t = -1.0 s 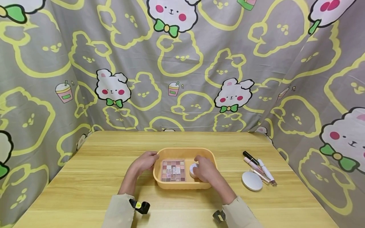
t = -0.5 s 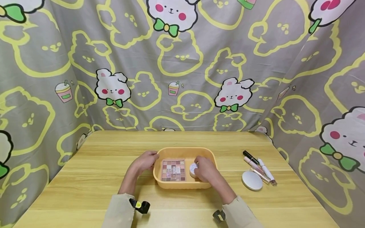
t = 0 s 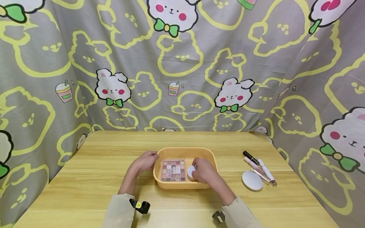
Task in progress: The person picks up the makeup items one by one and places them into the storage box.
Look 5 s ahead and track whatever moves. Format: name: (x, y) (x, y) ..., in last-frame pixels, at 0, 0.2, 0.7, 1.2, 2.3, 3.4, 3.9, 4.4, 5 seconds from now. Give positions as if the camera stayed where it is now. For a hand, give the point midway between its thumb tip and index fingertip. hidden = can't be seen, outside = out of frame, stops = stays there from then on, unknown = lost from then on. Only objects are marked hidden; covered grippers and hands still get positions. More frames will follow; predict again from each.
right hand: (194, 172) (193, 173) (192, 176) (190, 178) (191, 173) (199, 161) (207, 157) (216, 153) (231, 152)

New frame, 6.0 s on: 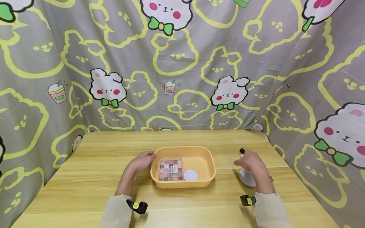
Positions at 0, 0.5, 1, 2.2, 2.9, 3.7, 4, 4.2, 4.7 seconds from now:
larger plain white round compact: (248, 178) (248, 178) (248, 178) (245, 178) (235, 172) stops
right hand: (241, 162) (244, 168) (245, 171) (241, 169) (233, 170) (234, 171) stops

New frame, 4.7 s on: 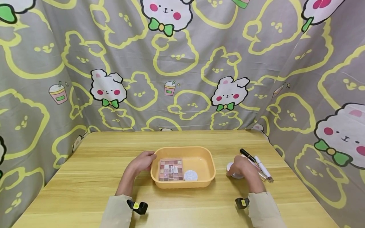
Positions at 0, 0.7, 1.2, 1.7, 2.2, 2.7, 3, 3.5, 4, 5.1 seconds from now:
larger plain white round compact: (236, 170) (235, 168) (233, 163) (231, 153) (225, 148) (215, 147) (208, 148) (199, 151) (196, 156) (194, 161)
right hand: (234, 174) (234, 173) (233, 167) (231, 156) (225, 149) (215, 148) (208, 148) (198, 153) (196, 158) (193, 165)

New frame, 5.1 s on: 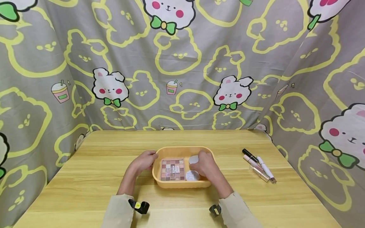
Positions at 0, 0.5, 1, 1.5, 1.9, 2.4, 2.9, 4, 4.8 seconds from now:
right hand: (195, 165) (195, 165) (194, 165) (195, 167) (194, 164) (195, 168) (195, 168) (208, 148) (222, 146)

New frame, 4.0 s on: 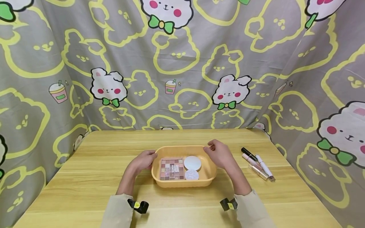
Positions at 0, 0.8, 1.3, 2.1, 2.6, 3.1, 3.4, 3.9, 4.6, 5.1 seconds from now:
slim rose-gold lip gloss tube: (258, 172) (258, 172) (258, 172) (258, 172) (258, 172) (258, 172) (258, 172) (258, 172) (254, 171) (249, 171)
right hand: (207, 147) (221, 146) (230, 147) (242, 148) (249, 158) (254, 163) (255, 166) (255, 168) (252, 168) (249, 166)

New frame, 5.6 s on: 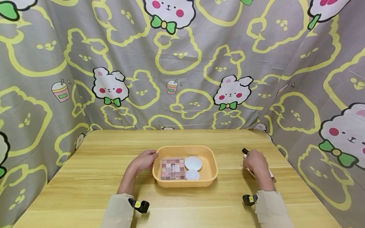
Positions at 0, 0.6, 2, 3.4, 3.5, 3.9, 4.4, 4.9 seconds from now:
slim rose-gold lip gloss tube: (250, 172) (251, 172) (249, 170) (235, 157) (234, 157) (230, 154) (226, 153) (221, 153)
right hand: (249, 166) (250, 170) (250, 166) (236, 154) (234, 153) (230, 152) (228, 150) (221, 149)

